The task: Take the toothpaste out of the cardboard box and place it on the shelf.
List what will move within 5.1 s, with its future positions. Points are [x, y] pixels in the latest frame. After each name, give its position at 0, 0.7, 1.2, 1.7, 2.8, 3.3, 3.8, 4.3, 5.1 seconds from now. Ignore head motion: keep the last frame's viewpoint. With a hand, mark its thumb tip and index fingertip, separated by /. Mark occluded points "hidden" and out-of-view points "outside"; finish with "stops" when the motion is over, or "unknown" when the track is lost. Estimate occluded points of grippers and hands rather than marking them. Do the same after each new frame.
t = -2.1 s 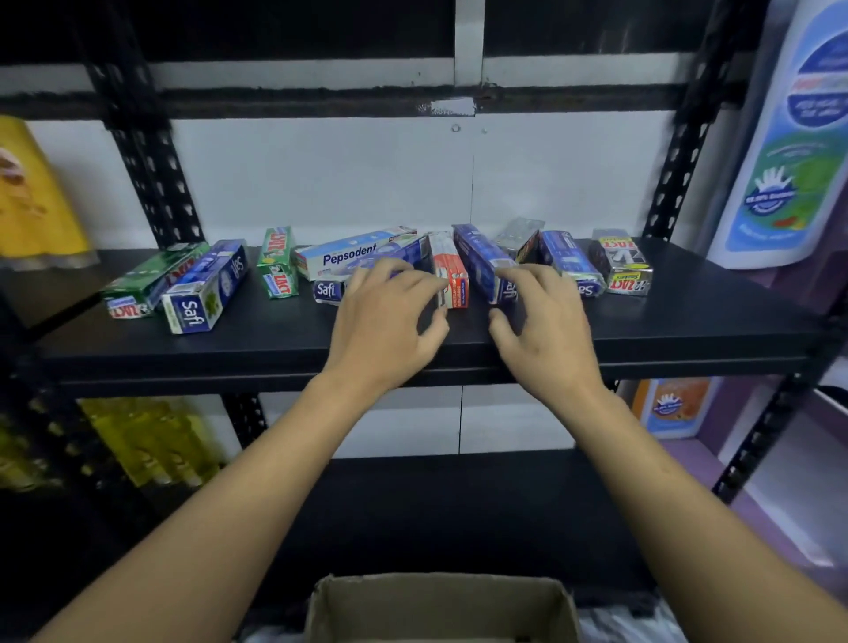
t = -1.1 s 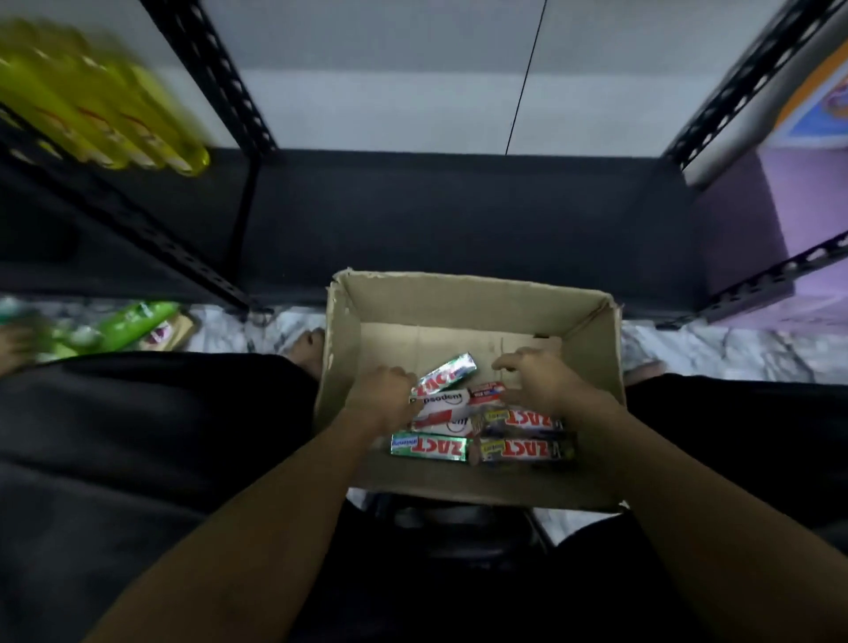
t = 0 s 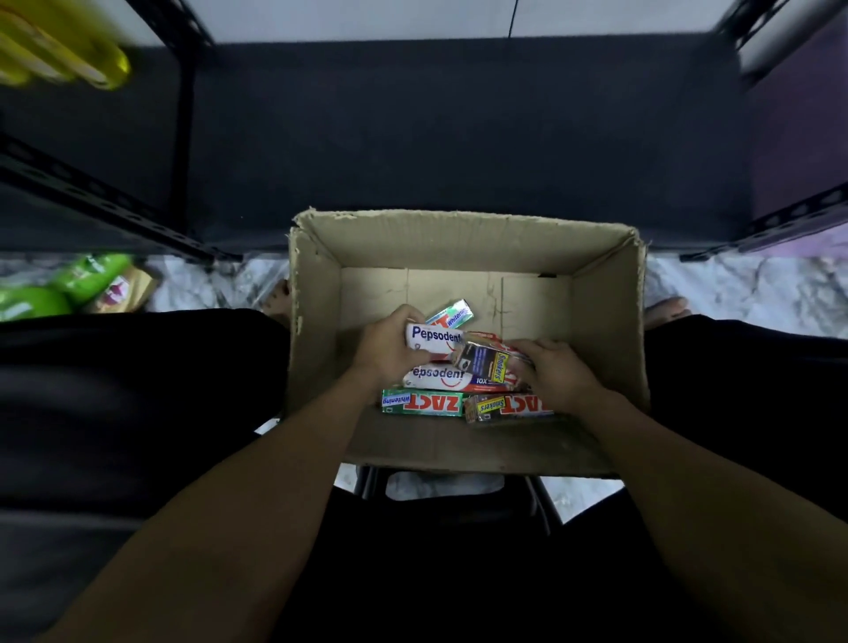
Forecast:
white and red Pepsodent toothpaste box: [448, 341] [548, 239] hidden hidden hidden hidden hidden hidden hidden
black and silver Zact Smokers toothpaste box: [493, 363] [670, 251] hidden hidden hidden hidden hidden hidden hidden
left hand: [431, 360]/[423, 330] [506, 252]/[545, 166] unknown
right hand: [511, 359]/[510, 338] [721, 240]/[717, 165] unknown

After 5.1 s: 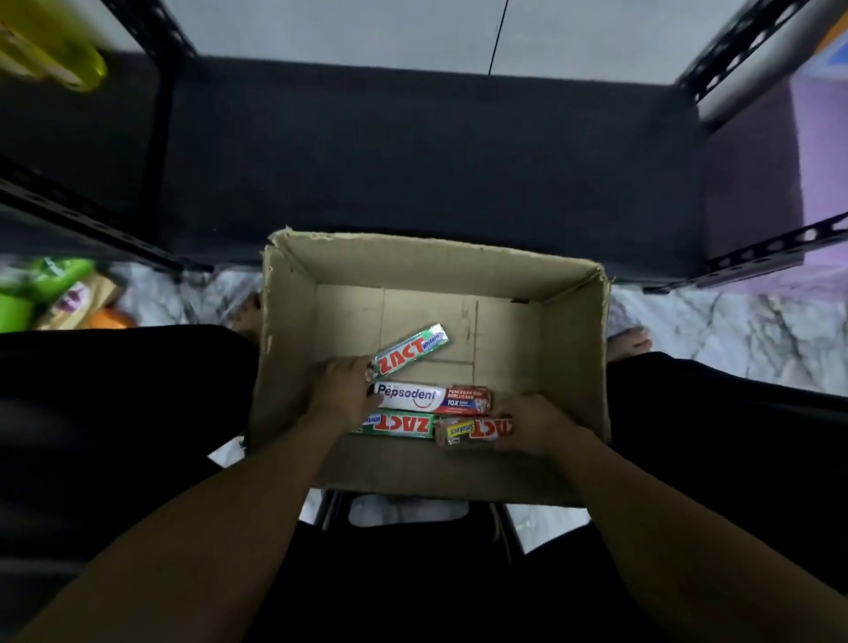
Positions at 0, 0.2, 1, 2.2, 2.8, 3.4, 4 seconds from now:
green Zact Whitening toothpaste box: [405, 351] [405, 351] [403, 353] [299, 214] hidden hidden hidden
black and silver Zact Smokers toothpaste box: [480, 428] [477, 430] [470, 389] [551, 499] hidden hidden hidden
left hand: [385, 398]/[370, 366] [376, 387]/[367, 362] [374, 382]/[362, 369] [288, 238]/[207, 3] unknown
right hand: [487, 446]/[489, 420] [487, 444]/[487, 410] [476, 429]/[486, 385] [555, 284]/[564, 193] unknown

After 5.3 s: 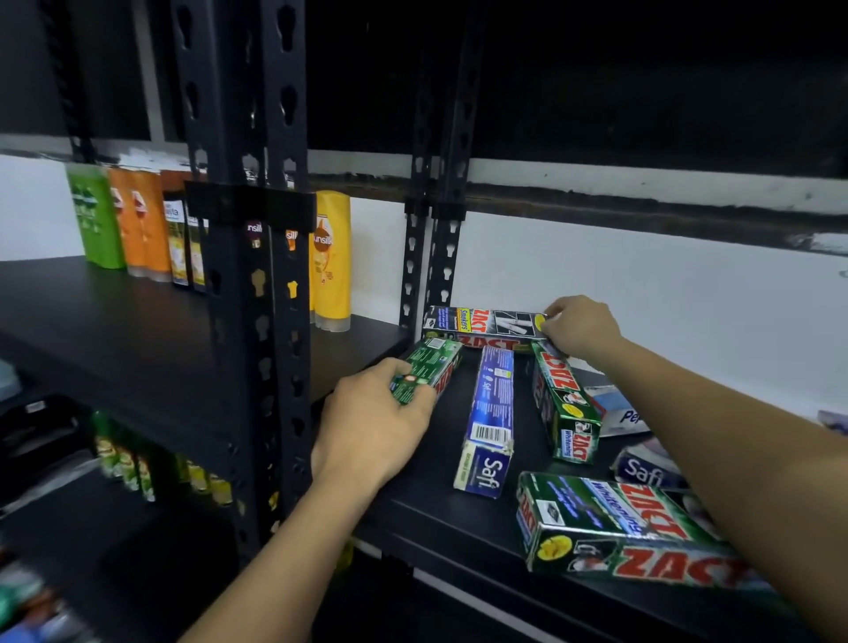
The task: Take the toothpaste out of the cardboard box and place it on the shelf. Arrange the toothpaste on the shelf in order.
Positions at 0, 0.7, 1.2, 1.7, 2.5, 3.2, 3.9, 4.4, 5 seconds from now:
green Zact Whitening toothpaste box: [427, 370] [429, 369] [410, 377] stops
left hand: [424, 381]/[417, 370] [436, 378]/[425, 365] outside/[656, 532] outside outside outside outside outside outside
right hand: [551, 323]/[551, 326] [570, 350]/[578, 329] outside/[817, 532] outside outside outside outside outside outside

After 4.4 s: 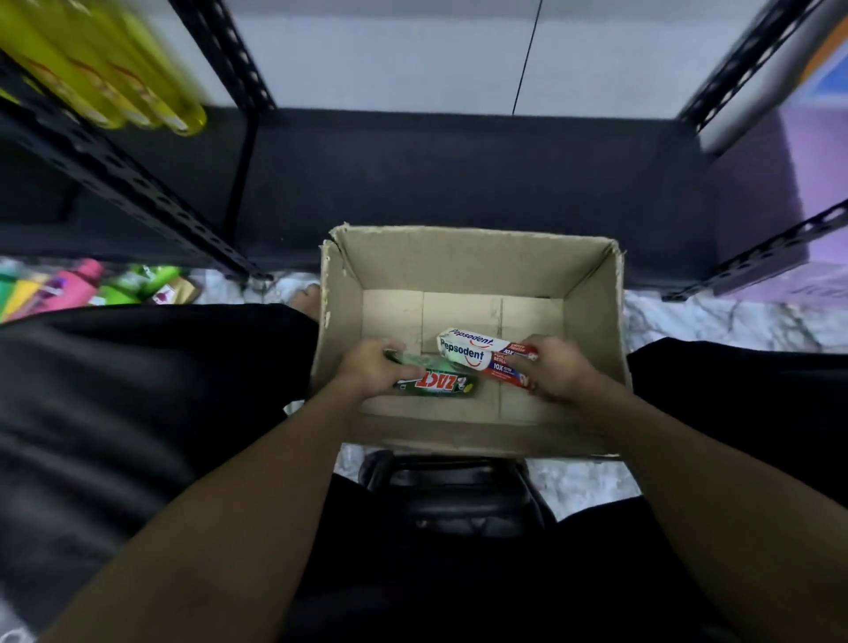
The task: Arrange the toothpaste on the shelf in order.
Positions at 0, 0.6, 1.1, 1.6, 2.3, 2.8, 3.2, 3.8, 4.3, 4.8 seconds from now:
green Zact Whitening toothpaste box: [432, 375] [448, 281] hidden hidden hidden hidden hidden hidden hidden hidden
white and red Pepsodent toothpaste box: [486, 357] [571, 242] hidden hidden hidden hidden hidden hidden hidden hidden
left hand: [426, 376]/[406, 357] [439, 262]/[423, 219] unknown
right hand: [508, 356]/[518, 353] [628, 235]/[614, 206] unknown

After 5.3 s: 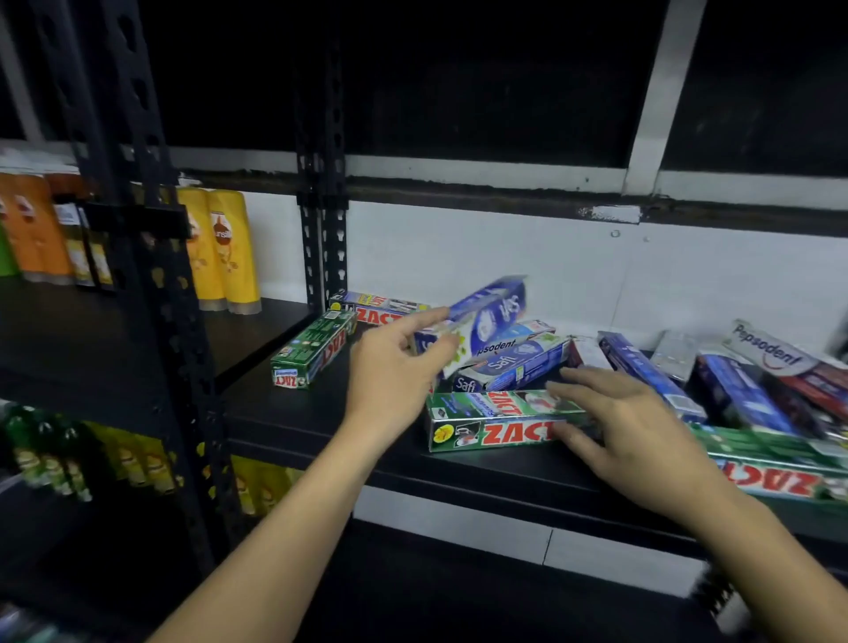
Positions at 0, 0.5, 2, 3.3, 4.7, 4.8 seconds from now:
black and silver Zact Smokers toothpaste box: [378, 309] [378, 309] [378, 309] [370, 309] [483, 305] [489, 299]
green Zact Whitening toothpaste box: [315, 347] [315, 347] [338, 361] stops
blue Safi toothpaste box: [473, 322] [525, 351] [519, 357] stops
left hand: [455, 334]/[448, 307] [522, 378]/[516, 344] [304, 340]/[309, 336] [331, 356]/[328, 344] [333, 358]/[329, 359] [336, 356]/[329, 355]
right hand: [559, 433]/[552, 390] [607, 430]/[605, 390] [394, 394]/[390, 360] [395, 321]/[400, 314] [503, 285]/[500, 279] [518, 278]/[516, 276]

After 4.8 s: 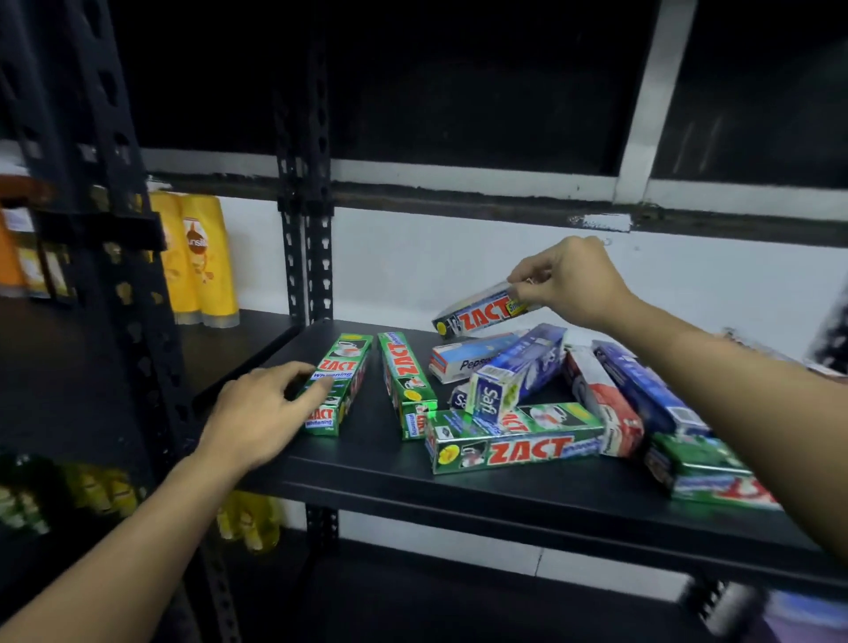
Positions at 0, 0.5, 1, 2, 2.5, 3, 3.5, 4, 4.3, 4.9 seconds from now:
black and silver Zact Smokers toothpaste box: [485, 310] [656, 339] [657, 384] [616, 364] hidden hidden hidden hidden hidden hidden
green Zact Whitening toothpaste box: [337, 382] [356, 385] [356, 385] [333, 354] [372, 327] [367, 326] stops
left hand: [328, 376]/[317, 373] [530, 392]/[513, 348] [561, 399]/[523, 351] [289, 374]/[291, 353] [321, 330]/[314, 319] [302, 336]/[316, 314] [301, 335]/[312, 317] [302, 336]/[313, 321] [306, 336]/[310, 310] [325, 345]/[314, 311]
right hand: [518, 290]/[516, 287] [707, 342]/[707, 335] [699, 409]/[707, 395] [401, 411]/[421, 397] [422, 326]/[422, 312] [420, 337]/[423, 326] [430, 348]/[417, 333] [434, 349]/[412, 330] [428, 351]/[409, 322] [417, 347]/[415, 326]

